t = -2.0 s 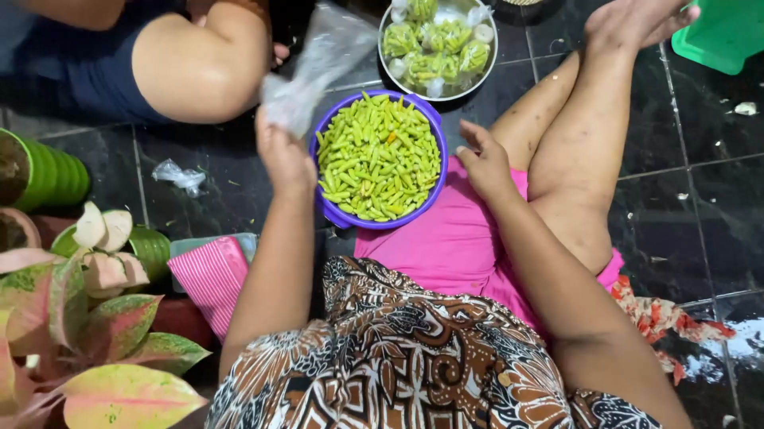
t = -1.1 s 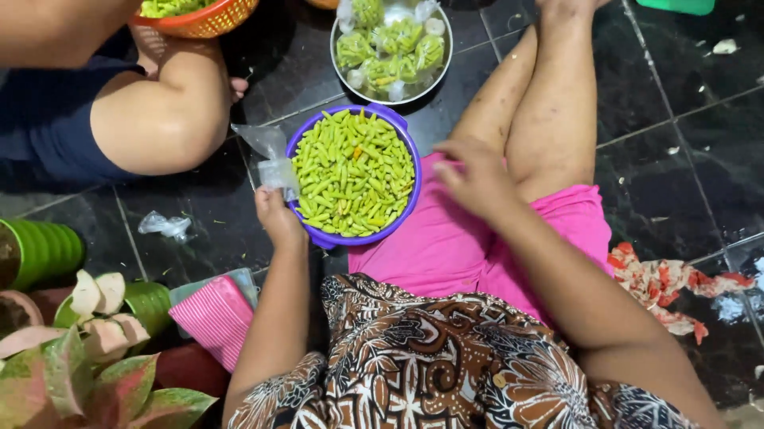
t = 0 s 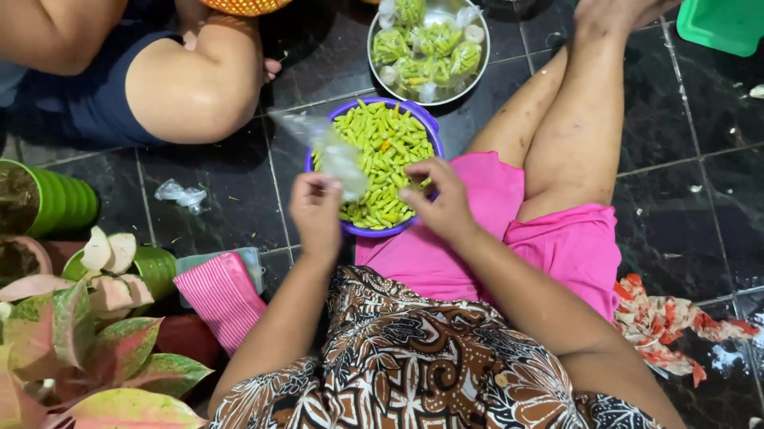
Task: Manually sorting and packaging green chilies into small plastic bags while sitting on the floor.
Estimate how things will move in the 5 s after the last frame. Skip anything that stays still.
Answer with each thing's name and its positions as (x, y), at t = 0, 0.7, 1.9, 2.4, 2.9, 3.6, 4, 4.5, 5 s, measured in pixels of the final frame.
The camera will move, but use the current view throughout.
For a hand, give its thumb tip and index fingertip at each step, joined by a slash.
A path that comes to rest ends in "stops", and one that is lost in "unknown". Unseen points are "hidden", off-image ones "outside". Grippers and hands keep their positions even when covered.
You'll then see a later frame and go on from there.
small clear plastic bag: (327, 153) (378, 165) (330, 160) (323, 165) (344, 153) (371, 151) (385, 162) (386, 159) (374, 155)
handful of green chilies: hidden hidden hidden (382, 158) (406, 155) (403, 120) (404, 113) (399, 135) (354, 134)
left hand: (337, 183)/(329, 181) (386, 204)/(372, 198) (317, 167)/(318, 164) (314, 172)/(305, 168) (339, 156)/(333, 151) (360, 134)/(369, 128) (373, 144)/(387, 140) (371, 142)/(380, 142) (358, 133)/(363, 142)
right hand: (400, 191)/(404, 171) (404, 196)/(408, 202) (367, 178)/(358, 143) (365, 164)/(363, 147) (387, 137)/(386, 127) (371, 115)/(386, 96) (422, 65)/(417, 64) (416, 77)/(408, 92) (383, 109)/(347, 123)

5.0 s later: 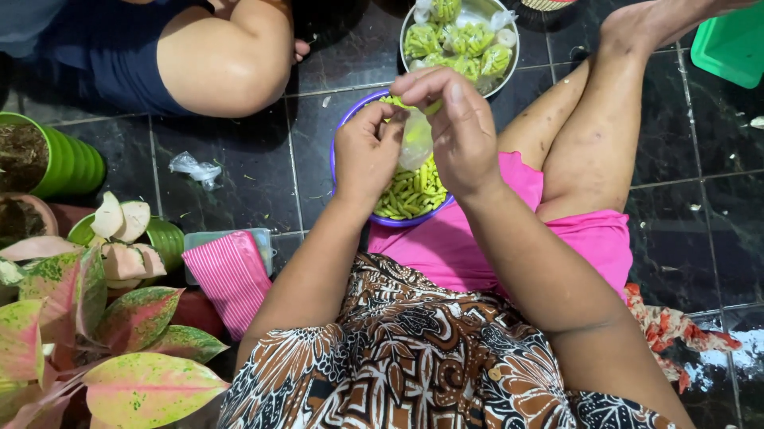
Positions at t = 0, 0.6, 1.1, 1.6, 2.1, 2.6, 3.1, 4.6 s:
small clear plastic bag: (414, 139) (388, 125) (383, 121) (376, 126) (392, 130) (399, 128) (397, 130) (390, 131)
handful of green chilies: (418, 111) (386, 119) (381, 115) (370, 126) (387, 130) hidden hidden hidden
handful of green chilies: hidden hidden hidden (414, 137) (440, 128) (418, 98) (414, 108) (387, 135)
left hand: (402, 116)/(405, 125) (359, 103)/(370, 95) (357, 98)/(366, 95) (348, 116)/(347, 115) (366, 123)/(384, 121) (391, 138)/(393, 114) (377, 135)/(386, 106) (364, 142)/(365, 105)
right hand: (454, 88)/(409, 100) (408, 138)/(407, 112) (378, 162)/(394, 157) (396, 134)/(407, 131) (452, 94)/(431, 102) (428, 51)/(424, 62) (427, 61)/(423, 50) (400, 102)/(414, 110)

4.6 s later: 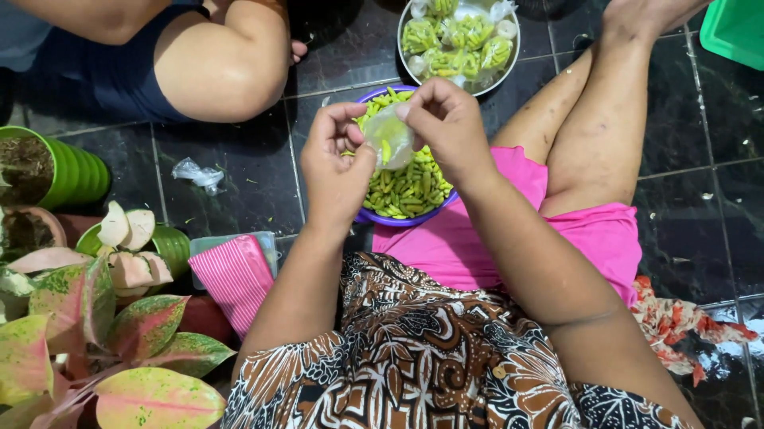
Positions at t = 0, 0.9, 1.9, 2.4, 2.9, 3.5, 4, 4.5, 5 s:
small clear plastic bag: (389, 137) (387, 132) (379, 141) (386, 148) (393, 150) (402, 148) (402, 146) (400, 154) (405, 156)
handful of green chilies: hidden hidden (415, 137) (430, 152) (464, 96) (430, 117) (401, 136) hidden hidden
left hand: (363, 149)/(362, 112) (362, 114)/(356, 108) (348, 121)/(341, 116) (361, 133)/(357, 126) (379, 136)/(369, 126) (386, 125)/(383, 138) (383, 125)/(380, 137) (380, 134)/(382, 139) (376, 134)/(376, 137)
right hand: (398, 107)/(413, 114) (421, 154)/(417, 139) (407, 120)/(404, 122) (422, 123)/(414, 133) (482, 53)/(464, 60) (441, 74)/(439, 79) (441, 90)/(422, 101) (410, 186)/(409, 124) (434, 145)/(433, 147)

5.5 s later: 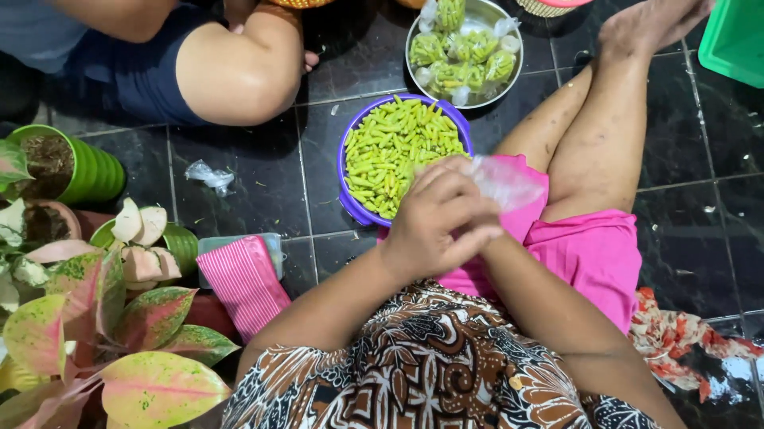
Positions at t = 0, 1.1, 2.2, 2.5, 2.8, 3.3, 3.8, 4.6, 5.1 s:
purple basket of green chilies: (403, 158) (403, 158) (403, 158) (403, 158) (403, 158) (403, 158) (403, 158) (403, 151) (405, 142)
small clear plastic bag: (495, 187) (530, 231) (437, 201) (448, 200) (450, 211) (449, 219) (469, 49) (440, 58) (440, 58)
left hand: (502, 229)/(500, 210) (489, 268)/(479, 259) (431, 197)/(437, 189) (447, 206)/(447, 199) (456, 215)/(451, 214) (454, 220)/(451, 215) (467, 101)/(458, 63) (406, 223)/(405, 183) (410, 228)/(420, 198)
right hand: (462, 172)/(455, 169) (582, 183)/(567, 204) (439, 227)/(462, 208) (450, 219)/(455, 211) (469, 209)/(469, 207) (462, 215)/(458, 209) (523, 176)/(522, 171) (524, 176)/(518, 170) (555, 182)/(547, 176)

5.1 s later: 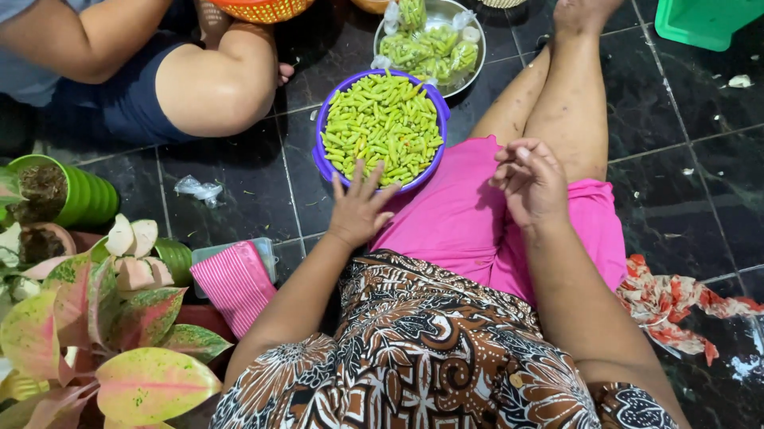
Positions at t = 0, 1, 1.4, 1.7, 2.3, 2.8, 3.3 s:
left hand: (395, 216)/(401, 185) (385, 169)/(372, 152) (375, 142)/(372, 144) (370, 135)/(369, 140) (401, 198)/(381, 153) (426, 219)/(418, 205) (401, 215)/(401, 213)
right hand: (523, 150)/(516, 146) (556, 160)/(549, 156) (542, 161)/(541, 158) (544, 159)/(544, 157) (545, 159)/(543, 156) (629, 174)/(631, 170) (602, 162)/(602, 161)

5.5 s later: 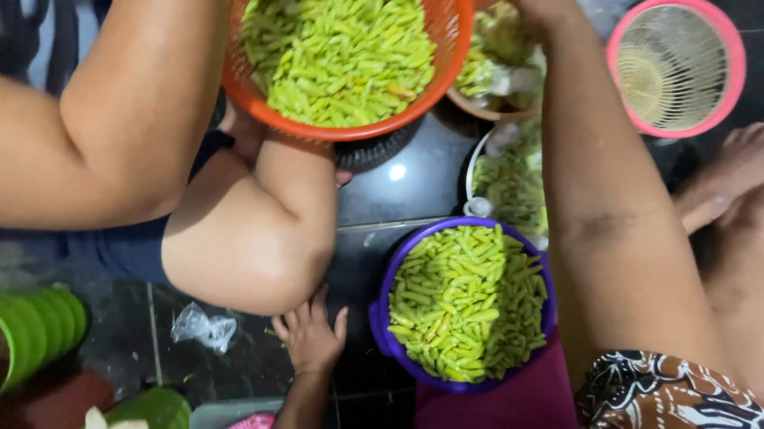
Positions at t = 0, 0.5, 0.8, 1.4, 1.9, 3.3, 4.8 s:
small clear plastic bag: hidden hidden hidden (754, 149) (617, 399) outside outside
small clear plastic bag: hidden hidden hidden outside (718, 426) outside outside
left hand: (345, 311)/(323, 287) (346, 312)/(324, 290) (348, 313)/(325, 292) (342, 304)/(325, 281) outside/(507, 419) outside outside

